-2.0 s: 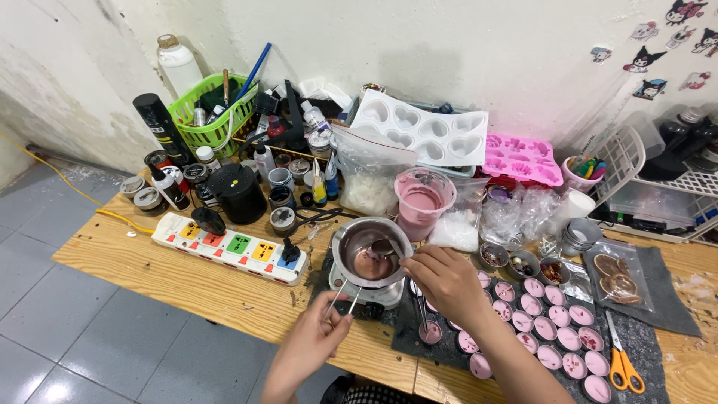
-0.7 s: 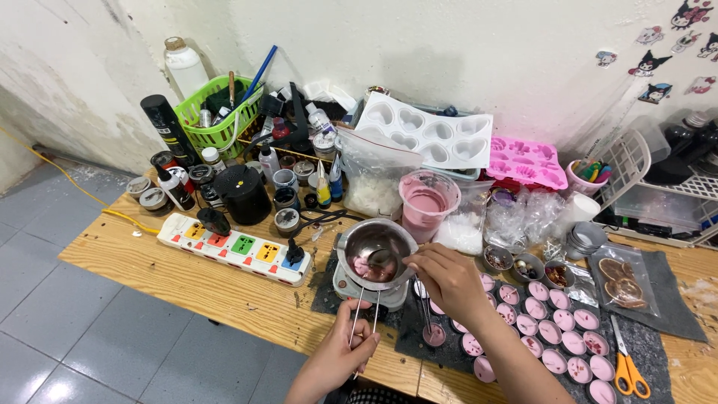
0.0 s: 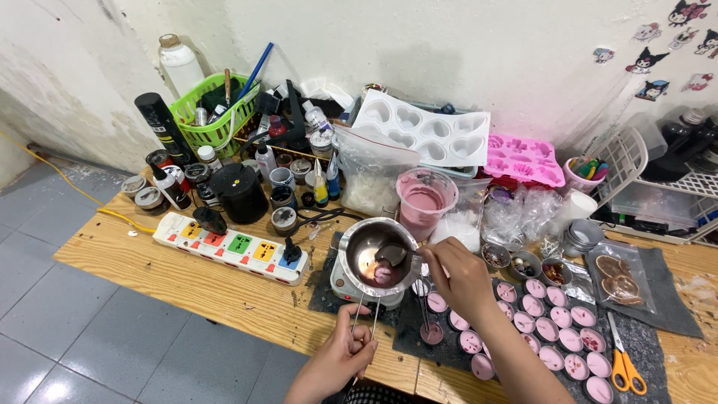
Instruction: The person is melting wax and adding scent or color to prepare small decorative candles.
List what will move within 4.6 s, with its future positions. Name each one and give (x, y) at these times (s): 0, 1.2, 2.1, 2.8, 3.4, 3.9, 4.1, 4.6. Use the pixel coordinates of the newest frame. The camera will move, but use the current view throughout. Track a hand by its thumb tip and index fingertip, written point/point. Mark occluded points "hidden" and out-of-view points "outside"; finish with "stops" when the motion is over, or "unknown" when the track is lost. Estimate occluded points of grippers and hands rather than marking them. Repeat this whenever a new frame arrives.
metal spoon: (397, 255) (393, 248) (393, 251) (392, 254) (380, 250) (377, 247) (381, 244) (383, 252)
left hand: (376, 344)/(367, 315) (376, 344)/(366, 315) (377, 345)/(367, 315) (377, 344)/(367, 313) (401, 305)/(418, 314) (403, 300)/(417, 319) stops
right hand: (426, 253)/(425, 251) (424, 270)/(419, 260) (420, 275)/(418, 263) (418, 276)/(416, 264) (405, 267)/(399, 250) (405, 274)/(396, 259) (406, 269)/(401, 256) (415, 270)/(409, 257)

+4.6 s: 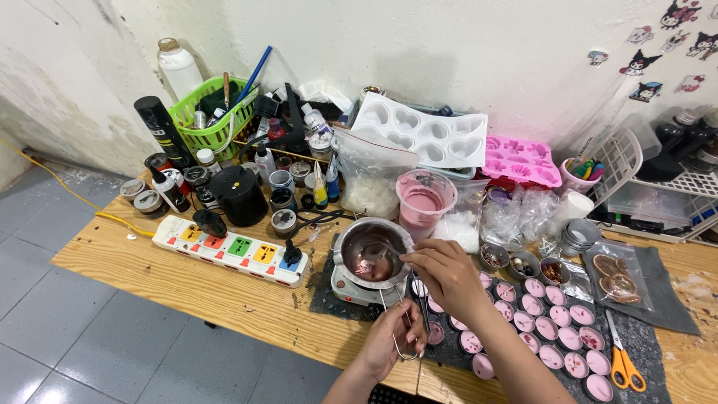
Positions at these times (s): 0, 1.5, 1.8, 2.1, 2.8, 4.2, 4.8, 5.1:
metal spoon: (381, 250) (379, 244) (383, 249) (386, 245) (380, 257) (372, 263) (369, 264) (360, 267)
metal tweezers: (424, 310) (424, 310) (424, 310) (424, 310) (424, 310) (424, 310) (424, 310) (420, 282)
left hand: (402, 301)/(413, 318) (402, 301)/(411, 319) (402, 301)/(411, 320) (402, 301)/(410, 319) (400, 302)/(410, 320) (365, 300)/(358, 275) (367, 272)/(371, 258) (361, 267)/(365, 254)
right hand: (413, 267)/(406, 255) (408, 267)/(402, 255) (411, 265)/(405, 252) (418, 264)/(412, 252) (414, 267)/(406, 257) (404, 286)/(391, 269) (439, 293)/(433, 284) (432, 315)/(430, 312)

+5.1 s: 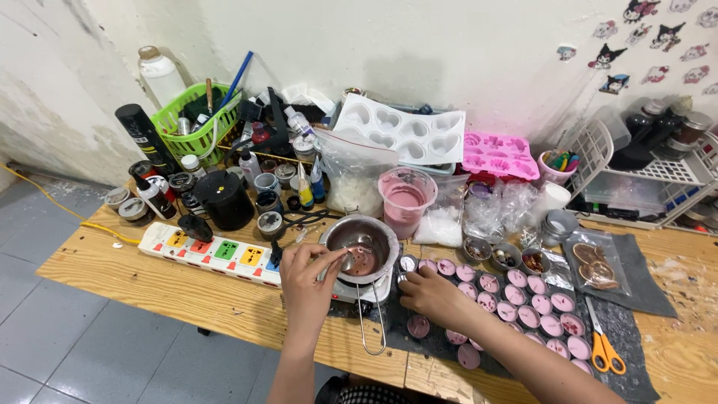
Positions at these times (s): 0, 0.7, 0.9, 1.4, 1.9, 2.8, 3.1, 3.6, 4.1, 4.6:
metal tweezers: (404, 276) (399, 232) (365, 237) (364, 235) (390, 223) (434, 233) (532, 264) (644, 307) (669, 331) (602, 323)
orange-handled scissors: (602, 342) (602, 342) (602, 342) (602, 342) (602, 342) (602, 342) (602, 342) (602, 342) (602, 342) (596, 324)
right hand: (416, 307)/(414, 305) (405, 238)/(401, 222) (371, 247)/(365, 236) (368, 244)/(364, 233) (390, 230)/(389, 218) (424, 236)/(429, 231) (518, 263)/(525, 258) (646, 309)/(653, 308) (673, 324)/(660, 324) (586, 324)/(603, 328)

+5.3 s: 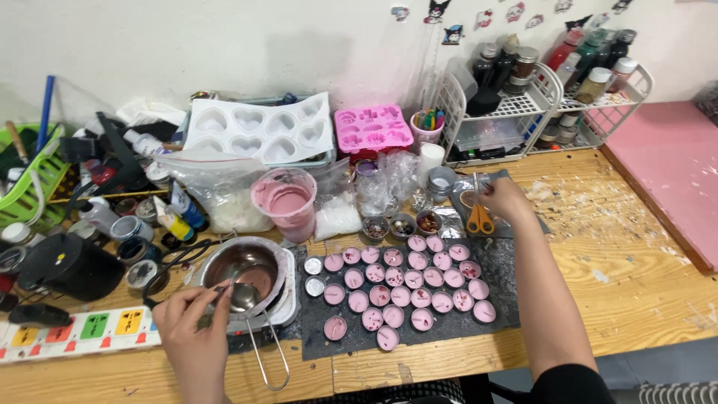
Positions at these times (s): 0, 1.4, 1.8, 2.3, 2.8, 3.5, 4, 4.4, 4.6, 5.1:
metal spoon: (237, 295) (225, 295) (223, 297) (219, 299) (222, 295) (215, 297) (209, 304) (215, 305) (221, 301) (225, 294)
metal tweezers: (485, 189) (358, 237) (318, 235) (287, 248) (353, 264) (345, 243) (254, 279) (272, 261) (308, 253) (387, 280)
orange-handled scissors: (479, 212) (442, 219) stops
pink tealight candle: (333, 263) (333, 263) (274, 259) (231, 290) (214, 313) stops
pink tealight candle: (334, 294) (334, 294) (334, 294) (334, 294) (334, 294) (299, 273) (250, 289) (243, 285) stops
left hand: (229, 295)/(218, 286) (226, 293)/(218, 280) (223, 294)/(216, 282) (220, 296)/(212, 284) (220, 296)/(212, 282) (217, 293)/(209, 281) (210, 298)/(200, 286) (216, 298)/(209, 287) (223, 302)/(218, 289) (231, 301)/(225, 287)
right hand: (476, 198)/(487, 197) (354, 237)/(354, 230) (313, 232)/(311, 221) (282, 250)/(279, 239) (344, 268)/(344, 260) (337, 243)/(335, 234) (243, 294)/(243, 283) (263, 273)/(261, 261) (307, 261)/(301, 253) (386, 285)/(379, 271)

